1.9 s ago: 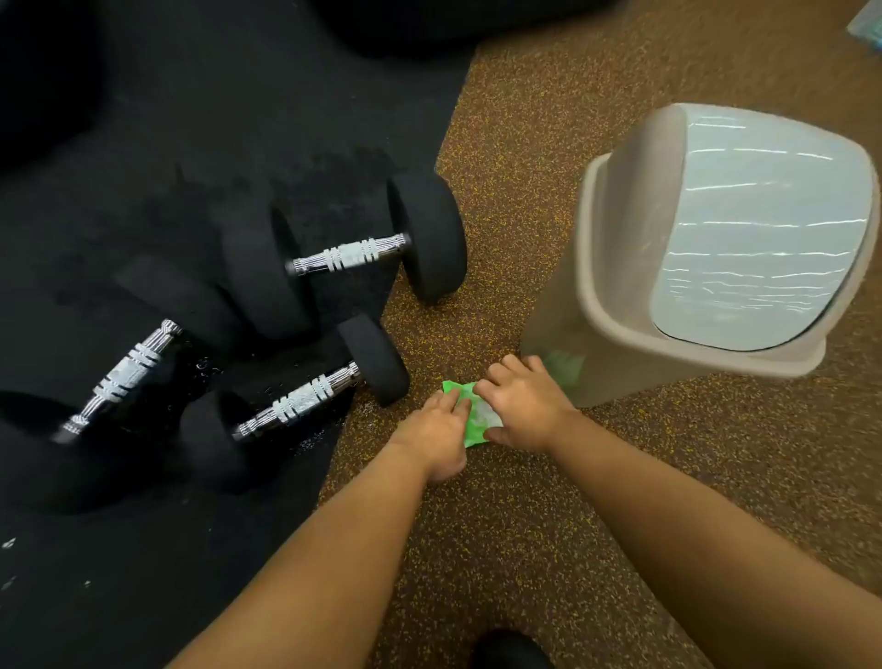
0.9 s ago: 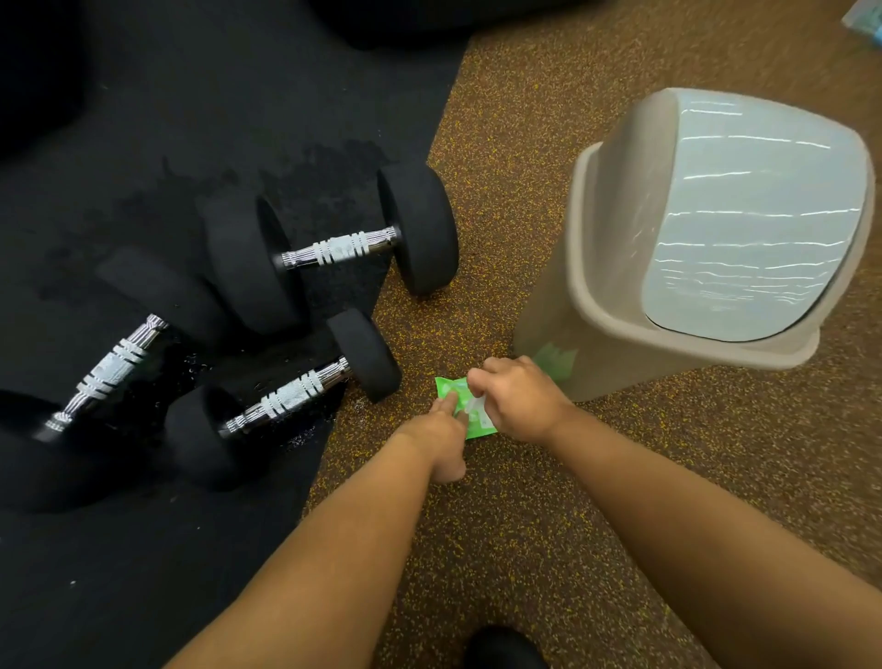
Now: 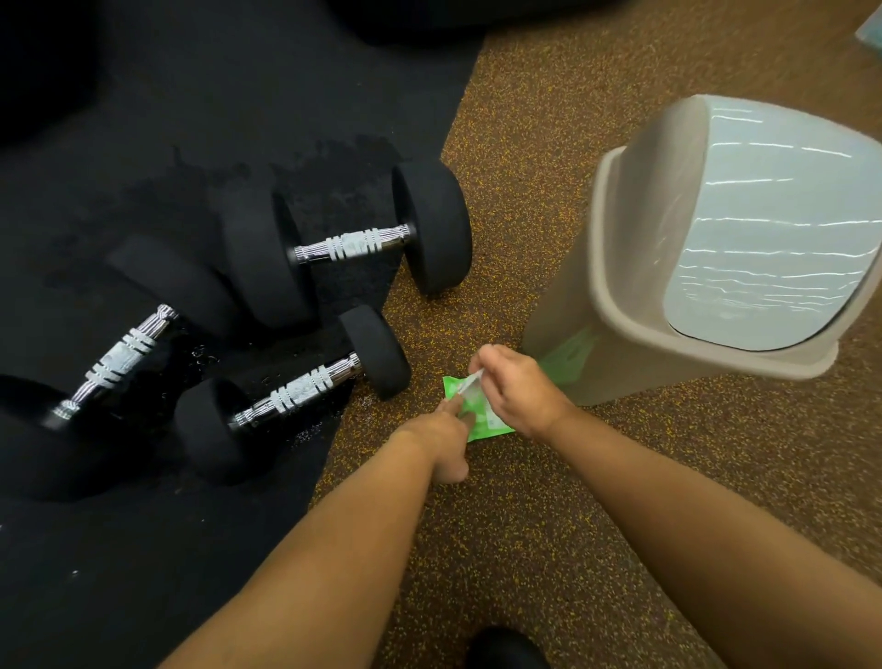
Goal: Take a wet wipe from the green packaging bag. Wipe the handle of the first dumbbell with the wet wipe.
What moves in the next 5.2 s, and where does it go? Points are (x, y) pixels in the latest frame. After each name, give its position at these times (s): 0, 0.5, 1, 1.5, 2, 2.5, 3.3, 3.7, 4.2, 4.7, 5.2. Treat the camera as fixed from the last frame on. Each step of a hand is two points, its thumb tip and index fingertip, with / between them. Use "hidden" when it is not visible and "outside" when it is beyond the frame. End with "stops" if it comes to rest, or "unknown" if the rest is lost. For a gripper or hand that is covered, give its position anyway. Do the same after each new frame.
white wet wipe: (471, 382) (468, 354) (416, 337) (369, 333) (332, 333) (293, 332) (333, 358) (329, 360) (327, 356) (333, 355) (335, 352)
left hand: (458, 461)/(473, 405) (457, 385)/(457, 374) (407, 333)/(384, 297) (356, 328)/(357, 330) (309, 335)/(308, 307) (271, 341)/(282, 318) (326, 389)/(341, 372) (328, 396)/(334, 349) (343, 379)/(330, 345) (348, 377)/(340, 339) (341, 377)/(339, 340)
right hand: (483, 373)/(475, 373) (492, 334)/(472, 332) (437, 308)/(414, 303) (369, 326)/(376, 279) (358, 317)/(354, 306) (366, 340)/(352, 309) (354, 345)/(344, 308) stops

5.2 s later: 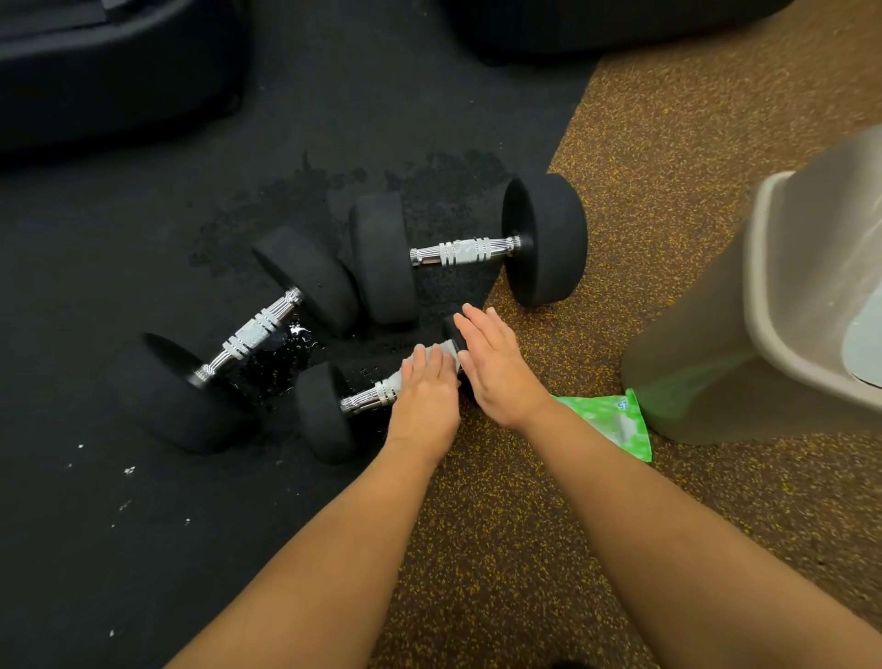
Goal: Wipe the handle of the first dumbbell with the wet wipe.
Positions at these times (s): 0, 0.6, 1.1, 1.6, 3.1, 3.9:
left hand: (444, 377)/(444, 341) (445, 373)/(447, 342) (431, 390)/(437, 348) (428, 395)/(438, 352) (444, 377)/(444, 340) (444, 403)/(452, 359)

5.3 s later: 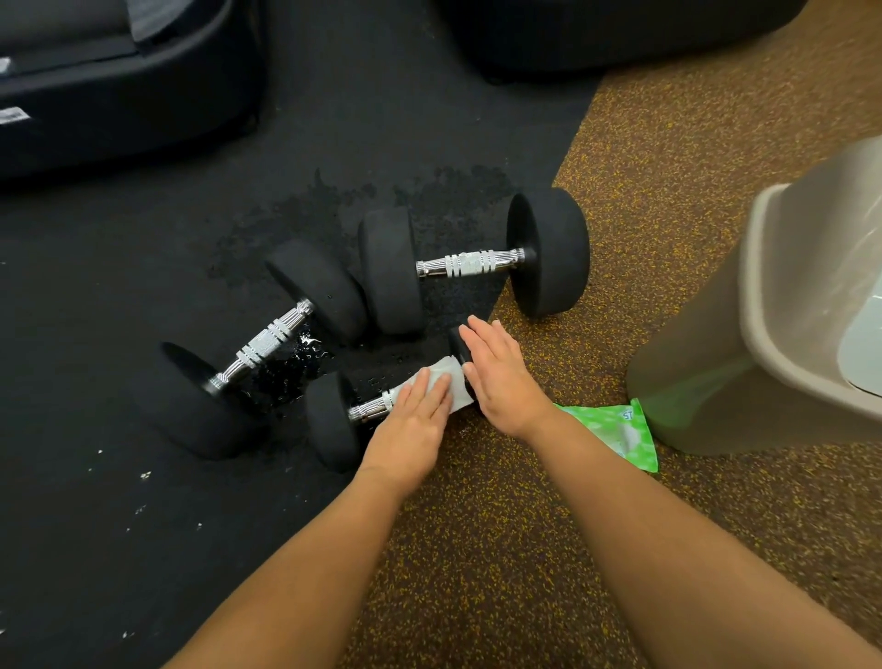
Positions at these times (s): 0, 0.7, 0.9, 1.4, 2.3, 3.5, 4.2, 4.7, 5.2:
white wet wipe: (445, 381) (442, 366) (448, 358) (449, 360) (445, 363) (440, 395) (425, 365) (386, 349) (377, 344)
left hand: (431, 417)/(451, 373) (440, 396)/(449, 355) (450, 383)/(450, 364) (439, 385)/(445, 376) (454, 396)/(457, 357) (437, 424)/(447, 404) (403, 365)/(417, 354) (376, 353)/(397, 338) (375, 343)/(400, 362)
right hand: (467, 360)/(464, 322) (467, 360)/(464, 323) (467, 359)/(465, 322) (468, 361)/(465, 323) (467, 360)/(465, 322) (468, 361)/(466, 323) (450, 345)/(451, 326) (392, 377)/(386, 345) (390, 361)/(381, 324)

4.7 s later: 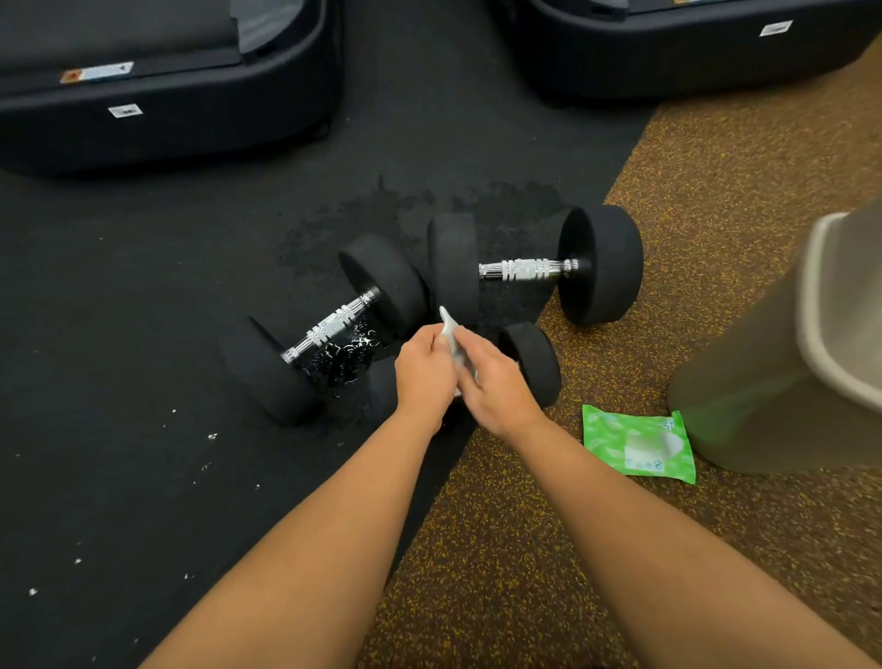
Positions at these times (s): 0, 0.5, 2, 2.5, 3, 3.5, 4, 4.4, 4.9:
white wet wipe: (451, 337) (444, 331) (445, 376) (445, 377) (443, 381) (441, 383) (438, 384) (432, 385) (430, 380)
left hand: (441, 339)/(460, 329) (446, 328)/(465, 349) (409, 373)/(400, 349) (408, 375)/(400, 347) (408, 377)/(398, 348) stops
right hand: (455, 363)/(450, 334) (454, 348)/(447, 314) (458, 406)/(437, 366) (466, 407)/(439, 369) (465, 414)/(435, 375) (463, 416)/(430, 382) (461, 417)/(427, 383) (451, 423)/(417, 389) (448, 420)/(418, 388)

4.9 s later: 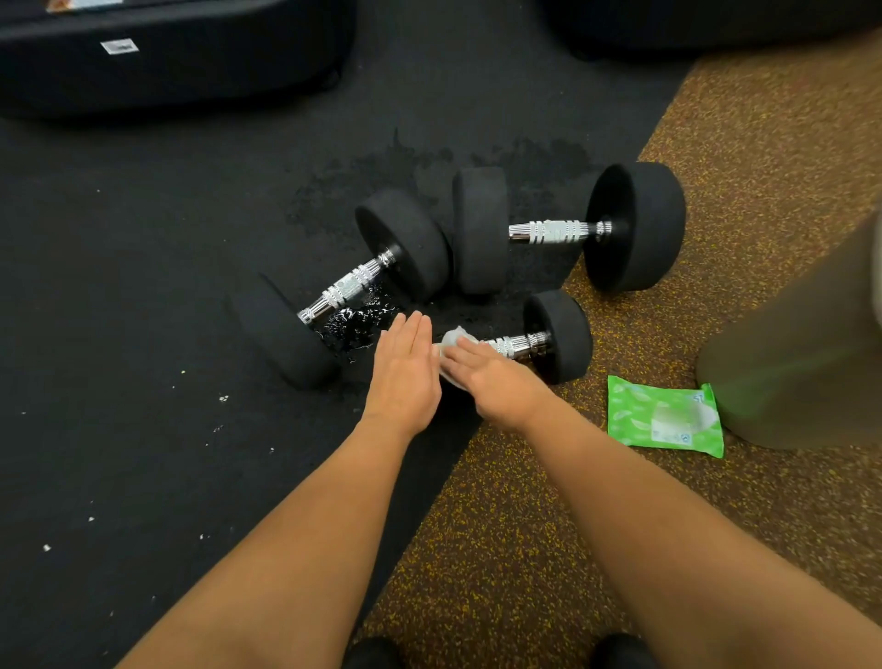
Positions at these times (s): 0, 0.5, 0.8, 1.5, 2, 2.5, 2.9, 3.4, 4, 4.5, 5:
right hand: (472, 386)/(440, 352) (478, 383)/(446, 357) (456, 369)/(449, 362) (455, 375)/(433, 350) (453, 379)/(434, 352) (461, 387)/(438, 351) (490, 389)/(459, 354) (482, 383)/(455, 348) (458, 361)/(451, 349) (451, 369)/(438, 353) (465, 380)/(440, 341)

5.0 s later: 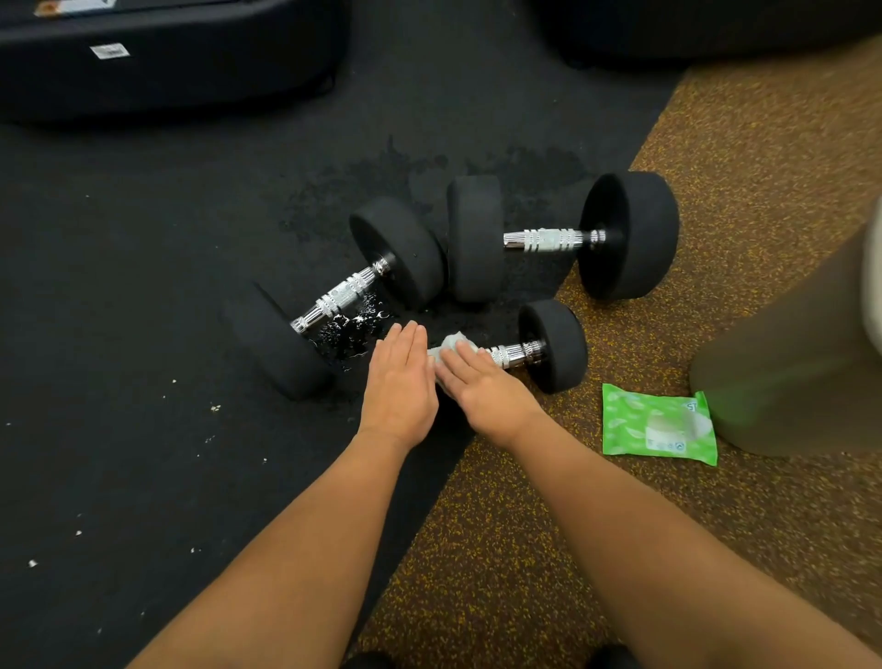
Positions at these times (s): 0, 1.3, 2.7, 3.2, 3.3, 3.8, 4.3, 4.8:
white wet wipe: (452, 346) (449, 353) hidden (452, 348) (449, 351) (458, 356) (457, 332) (419, 280)
left hand: (426, 355)/(416, 322) (426, 357)/(416, 321) (427, 356)/(417, 324) (426, 358)/(416, 323) (427, 356)/(417, 321) (429, 356)/(417, 323) (428, 348)/(419, 321) (400, 303)/(405, 297)
right hand: (460, 390)/(435, 351) (468, 402)/(433, 367) (450, 373)/(438, 361) (465, 419)/(445, 378) (467, 426)/(441, 385) (473, 392)/(445, 357) (481, 338)/(463, 304) (441, 270)/(430, 264)

